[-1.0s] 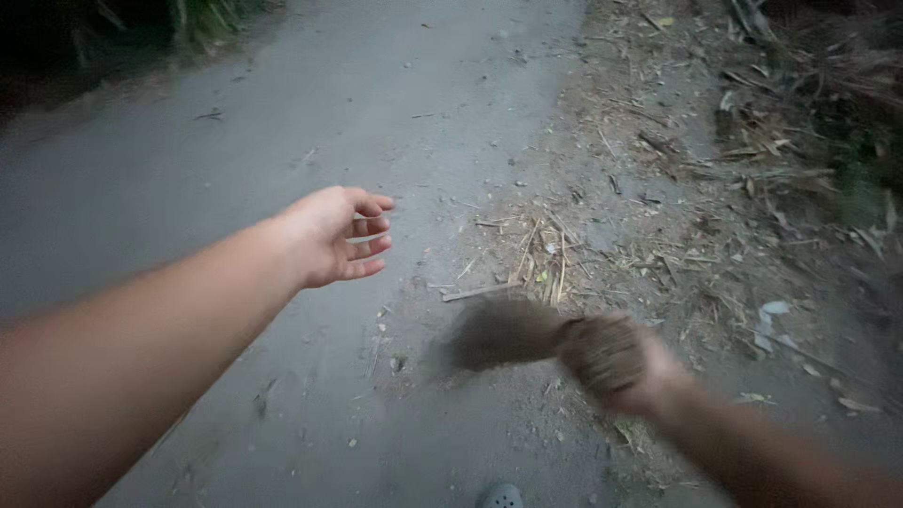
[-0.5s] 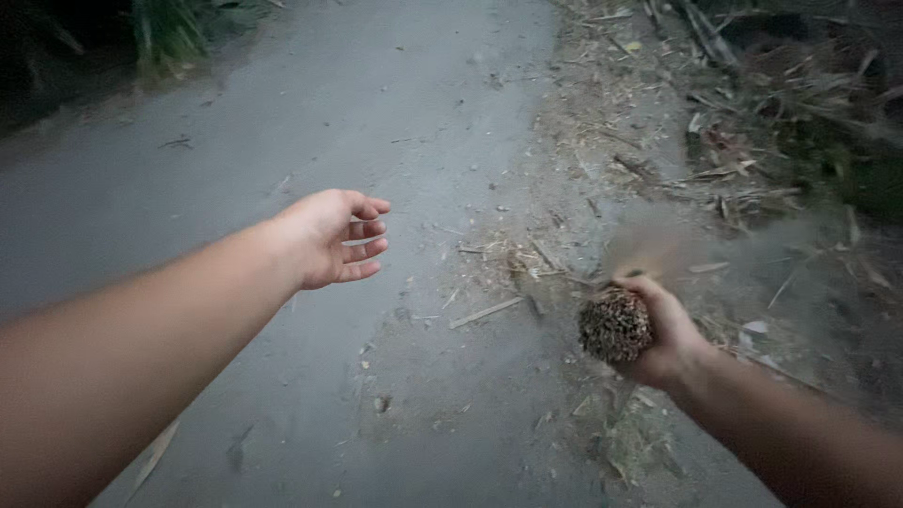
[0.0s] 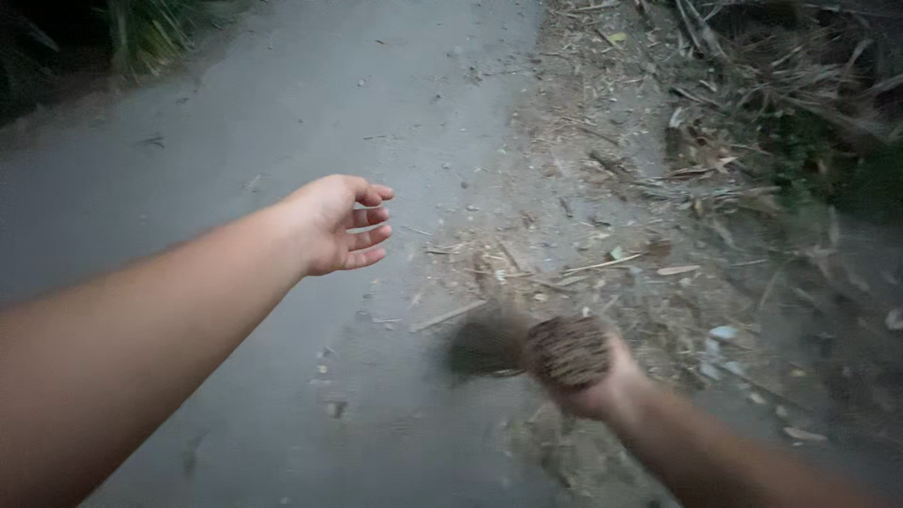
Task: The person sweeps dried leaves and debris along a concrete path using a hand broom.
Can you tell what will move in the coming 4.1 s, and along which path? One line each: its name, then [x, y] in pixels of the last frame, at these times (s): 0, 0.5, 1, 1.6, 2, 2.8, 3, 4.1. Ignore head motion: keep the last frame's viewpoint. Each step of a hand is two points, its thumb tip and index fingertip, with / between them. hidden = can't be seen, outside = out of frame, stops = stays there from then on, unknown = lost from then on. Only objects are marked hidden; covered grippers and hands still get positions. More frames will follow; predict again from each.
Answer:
stick hand broom: [533, 349] [862, 286] [805, 299] outside [844, 360] outside outside outside
left hand: [377, 203]/[389, 197] [611, 185]/[605, 180] [648, 174]/[642, 168] [604, 205]/[604, 197] [640, 201]/[639, 194] [865, 230]/[841, 219] [894, 246]/[869, 234] outside
right hand: [588, 332]/[553, 330] [902, 247]/[867, 257] [868, 283]/[812, 298] outside/[876, 330] [888, 339]/[842, 349] outside outside outside

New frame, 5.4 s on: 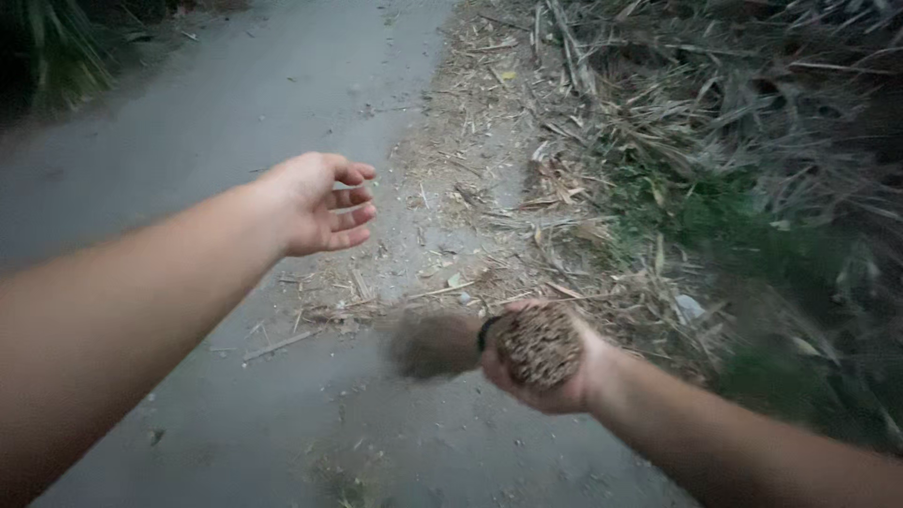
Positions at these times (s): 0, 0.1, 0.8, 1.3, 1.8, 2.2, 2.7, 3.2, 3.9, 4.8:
stick hand broom: [491, 344] [481, 348] [661, 218] [487, 189] [483, 243] [466, 198] [283, 284] [491, 195] [246, 270] [517, 183]
left hand: [359, 181]/[371, 176] [366, 174]/[379, 171] [426, 121]/[432, 120] [322, 126]/[330, 124] [246, 119]/[261, 120] [224, 115]/[242, 116] [144, 156]/[162, 154] [180, 140]/[197, 139] [167, 150]/[184, 148] [334, 108]/[348, 115]
right hand: [513, 312]/[496, 333] [499, 312]/[487, 331] [694, 181]/[666, 192] [505, 166]/[485, 177] [544, 215]/[507, 236] [456, 187]/[448, 204] [296, 257]/[278, 276] [475, 190]/[478, 195] [271, 243]/[259, 242] [536, 150]/[509, 164]

